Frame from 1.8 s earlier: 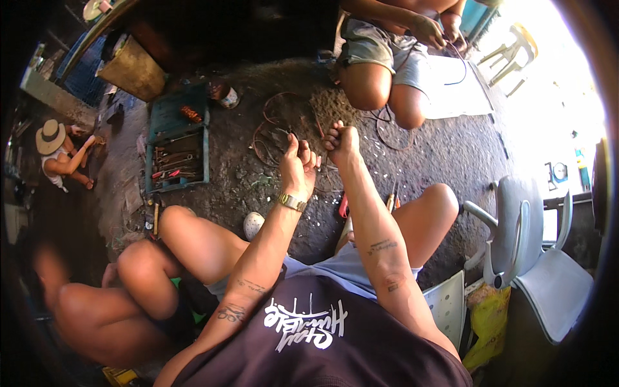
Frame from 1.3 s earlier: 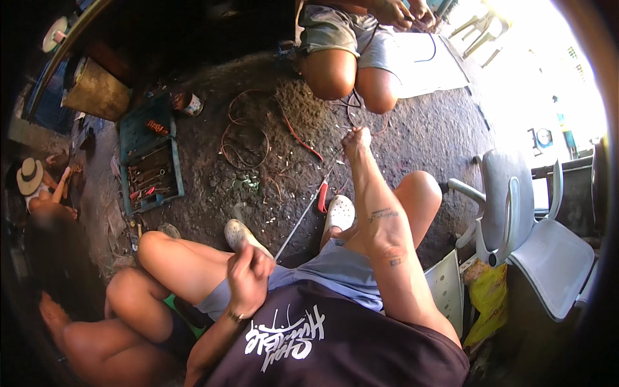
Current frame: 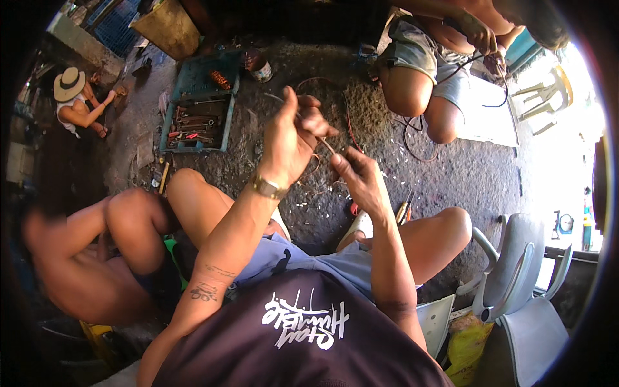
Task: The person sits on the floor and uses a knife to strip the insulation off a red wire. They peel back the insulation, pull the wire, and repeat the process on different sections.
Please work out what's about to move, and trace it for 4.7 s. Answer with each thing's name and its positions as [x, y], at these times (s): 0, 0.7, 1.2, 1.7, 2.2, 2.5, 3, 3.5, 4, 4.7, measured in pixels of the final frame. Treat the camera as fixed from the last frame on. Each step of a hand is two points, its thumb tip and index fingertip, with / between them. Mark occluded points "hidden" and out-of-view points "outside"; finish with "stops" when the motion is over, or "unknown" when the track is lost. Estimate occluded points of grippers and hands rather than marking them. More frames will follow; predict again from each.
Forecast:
grey wire insulation: [324, 142] [302, 134] [276, 135] [327, 146] [334, 127] [312, 132] [311, 136] [268, 150] [312, 147] [310, 140]
bare copper wire: hidden hidden hidden hidden hidden hidden hidden [310, 222] [350, 164] [326, 152]
left hand: [281, 92]/[313, 107] [274, 94]/[283, 101] [233, 79]/[240, 79] [303, 116]/[316, 113] [323, 111]/[336, 110] [290, 102]/[300, 100] [298, 104]/[304, 109] [230, 89]/[235, 88] [281, 114]/[293, 115] [300, 95]/[322, 103]
right hand: [332, 162]/[337, 170] [322, 120]/[311, 136] [345, 239]/[340, 245] [370, 166]/[356, 178] [341, 157]/[350, 147] [338, 181]/[347, 177] [326, 127]/[320, 140] [339, 259]/[334, 264] [372, 180]/[366, 171] [329, 165]/[336, 165]

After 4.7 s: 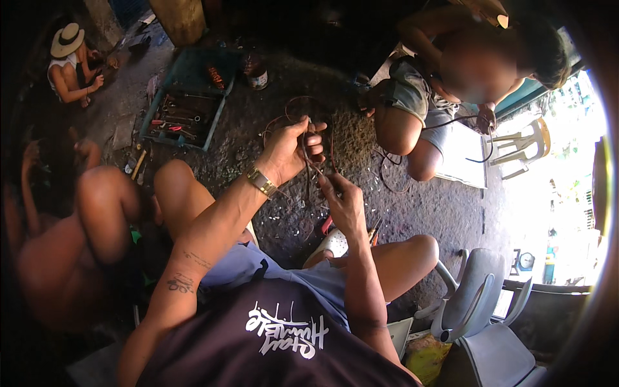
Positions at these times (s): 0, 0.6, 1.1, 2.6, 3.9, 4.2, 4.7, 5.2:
grey wire insulation: [309, 160] [306, 151] [297, 155] [293, 76] [348, 132] stops
bare copper wire: [320, 174] [321, 165] [309, 162] [373, 228] [354, 182] [387, 182] [358, 151] [330, 123]
left hand: [308, 115]/[326, 127] [291, 99]/[308, 106] [281, 112]/[292, 115] [297, 65]/[296, 77] [297, 149]/[302, 158] [279, 173]/[277, 187] [288, 144]/[289, 143] [309, 116]/[300, 119]
right hand: [321, 186]/[325, 187] [322, 182]/[324, 177] [333, 149]/[320, 155] [410, 232]/[396, 232] [401, 196]/[395, 199] [413, 182]/[411, 181] [334, 164]/[343, 148] [337, 141]/[335, 132]

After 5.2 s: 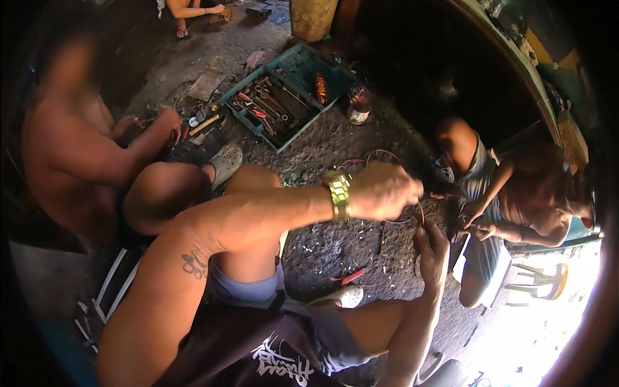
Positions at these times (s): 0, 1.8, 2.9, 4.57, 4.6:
bare copper wire: [421, 213] [476, 267] [449, 191] [430, 217] [429, 217]
left hand: [411, 201]/[402, 199] [385, 187]/[407, 163] [424, 148]/[428, 164] [415, 173]/[407, 163] [415, 178]/[409, 161]
right hand: [416, 230]/[416, 219] [501, 246]/[506, 230] [464, 225]/[454, 218] [435, 230]/[435, 222] [434, 230]/[434, 224]

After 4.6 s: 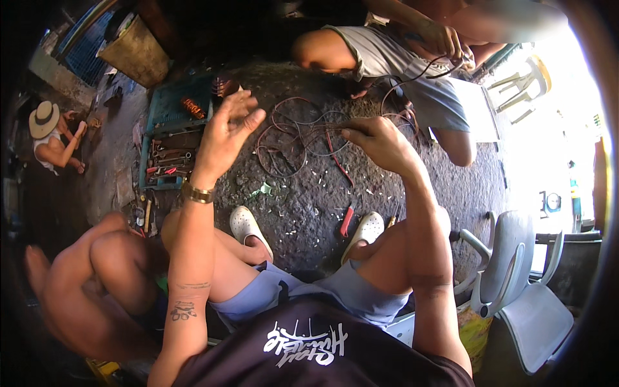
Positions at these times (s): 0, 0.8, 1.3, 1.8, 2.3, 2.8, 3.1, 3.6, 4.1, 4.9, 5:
bare copper wire: [331, 127] [292, 135] [304, 131] [295, 129] [310, 133] [333, 141] [323, 143] [312, 170] [332, 182] [294, 133] [291, 133]
left hand: [266, 116]/[259, 104] [275, 104]/[291, 118] [316, 143]/[310, 103] [302, 136]/[303, 102] [312, 142]/[314, 113] [317, 138]/[322, 162] [305, 154]/[305, 148] [295, 182]/[305, 177] [326, 189]/[324, 191] [285, 100]/[296, 105] [275, 95]/[288, 114]
right hand: [344, 134]/[346, 127] [295, 153]/[286, 128] [312, 143]/[305, 119] [313, 148]/[302, 126] [315, 156]/[312, 141] [357, 129]/[353, 121] [350, 163]/[340, 141] [328, 194]/[328, 182] [367, 189]/[374, 180] [308, 161]/[304, 151] [307, 159]/[305, 149]

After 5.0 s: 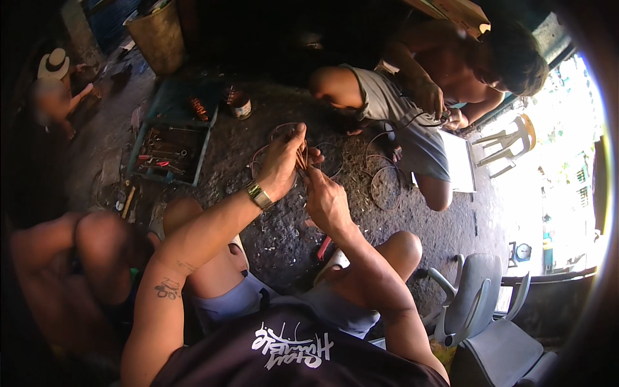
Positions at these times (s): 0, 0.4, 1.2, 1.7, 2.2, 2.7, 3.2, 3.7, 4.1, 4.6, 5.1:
bare copper wire: [303, 158] [294, 170] [329, 159] [316, 163] [313, 174] [338, 180] [327, 181] [316, 198] [321, 198] [319, 201] [320, 195]
left hand: [301, 122]/[306, 141] [269, 104]/[280, 139] [312, 160]/[308, 165] [324, 178]/[324, 181] [327, 185]/[330, 176] [332, 193]/[338, 178] [304, 180]/[314, 179] [303, 197]/[306, 197] [304, 197]/[305, 194] [297, 198]/[309, 196] [313, 188]/[315, 205]
right hand: [310, 183]/[310, 174] [294, 173]/[289, 178] [348, 173]/[345, 165] [323, 169]/[325, 160] [314, 183]/[321, 163] [340, 184]/[346, 171] [335, 192]/[336, 179] [327, 209]/[329, 205] [329, 208]/[333, 190] [339, 219]/[332, 206] [354, 203]/[342, 186]

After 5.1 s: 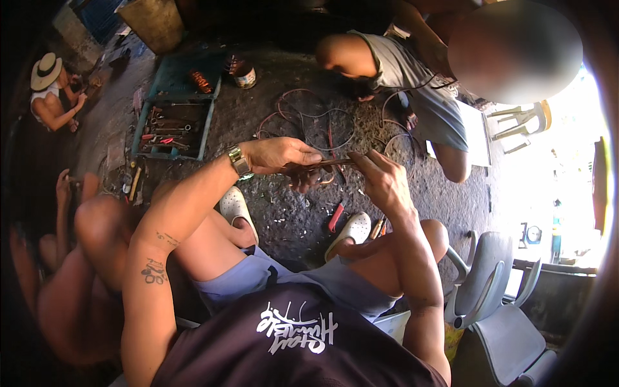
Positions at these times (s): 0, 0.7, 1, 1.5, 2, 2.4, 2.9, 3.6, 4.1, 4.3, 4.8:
bare copper wire: [329, 164] [319, 140] [308, 143] [296, 139] [340, 131] [366, 141] [337, 168] [334, 140] [334, 138] [340, 129] [339, 134]
left hand: [321, 156]/[324, 174] [310, 119]/[326, 123] [302, 101]/[310, 119] [273, 69]/[267, 103] [349, 121]/[352, 132] [357, 148]/[361, 129] [323, 179]/[322, 170] [324, 153]/[315, 165] [328, 150]/[321, 162] [327, 144]/[326, 157] [324, 146]/[319, 163]
right hand: [367, 172]/[353, 153] [319, 173]/[320, 158] [315, 164]/[318, 159] [325, 150]/[352, 115] [331, 156]/[329, 139] [364, 158]/[364, 156] [355, 179]/[348, 172] [354, 158]/[375, 122] [339, 164]/[335, 142] [335, 162]/[335, 139] [334, 163]/[333, 146]

